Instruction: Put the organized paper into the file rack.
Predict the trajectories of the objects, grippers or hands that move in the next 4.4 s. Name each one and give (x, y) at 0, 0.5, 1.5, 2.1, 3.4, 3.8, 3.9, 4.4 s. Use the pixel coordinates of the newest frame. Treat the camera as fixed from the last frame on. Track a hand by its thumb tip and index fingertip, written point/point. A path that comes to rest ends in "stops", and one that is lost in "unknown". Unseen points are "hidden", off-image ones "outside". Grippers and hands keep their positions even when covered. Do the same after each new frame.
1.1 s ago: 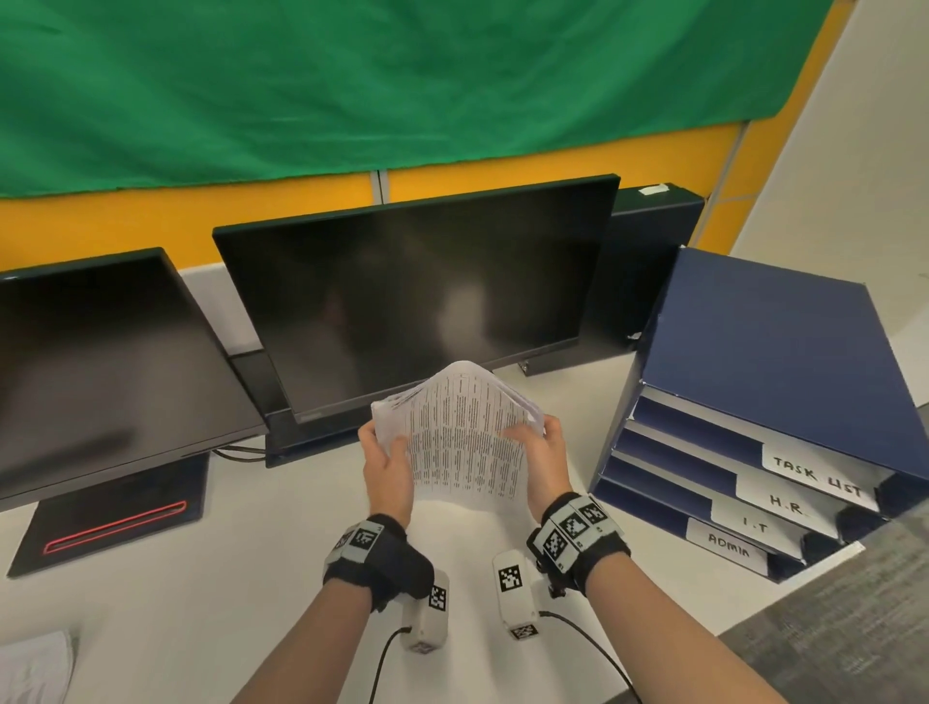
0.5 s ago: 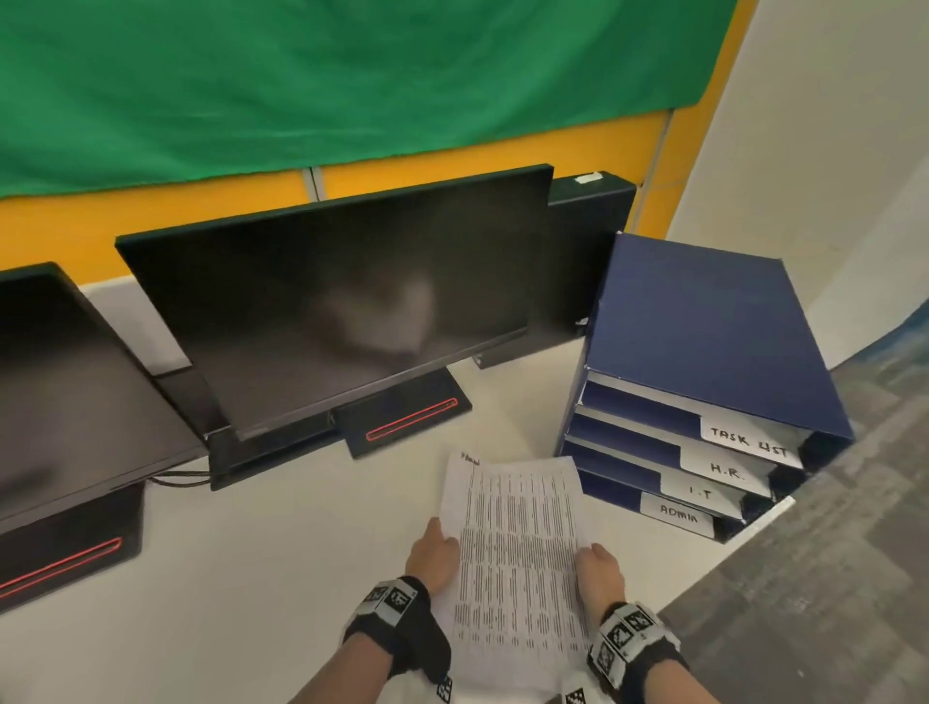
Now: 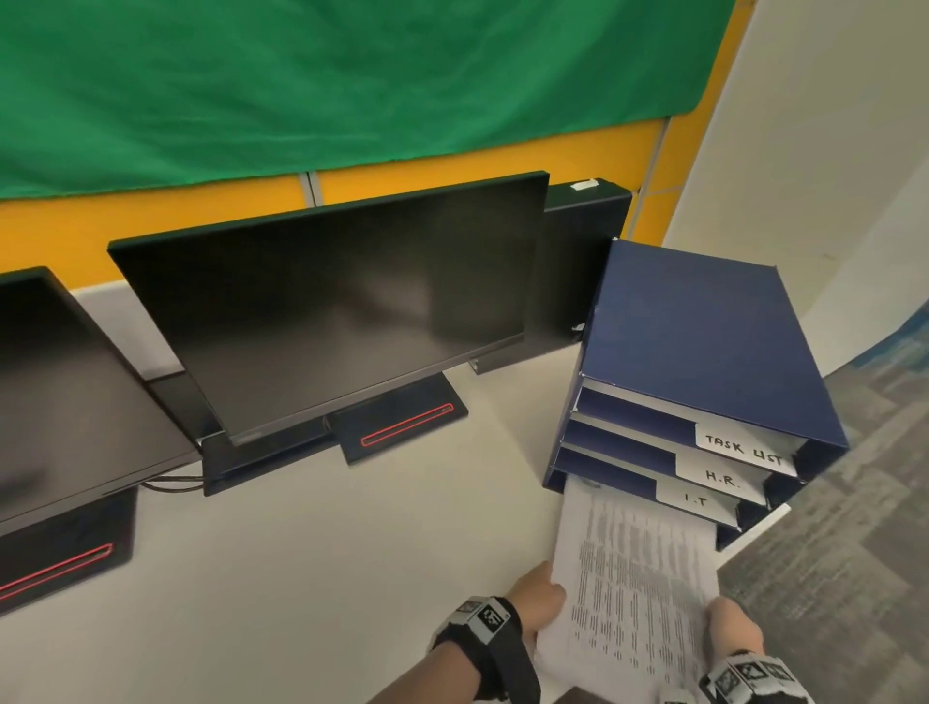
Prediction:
stack of printed white paper: (634, 588) (619, 539) hidden hidden hidden hidden hidden hidden
stack of printed white paper: outside outside outside outside (203, 503) (263, 499) (300, 487) (588, 593)
left hand: (564, 593)/(573, 584) (578, 563)/(573, 552) (156, 653)/(151, 634) (174, 646)/(119, 668) (240, 513)/(223, 497) (259, 517)/(252, 499) (275, 508)/(278, 492) (517, 553)/(529, 538)
right hand: (713, 621)/(718, 638) (674, 557)/(650, 564) (425, 530)/(426, 531) (271, 617)/(271, 623) (350, 504)/(341, 490) (385, 468)/(383, 453) (411, 472)/(402, 458) (661, 590)/(657, 594)

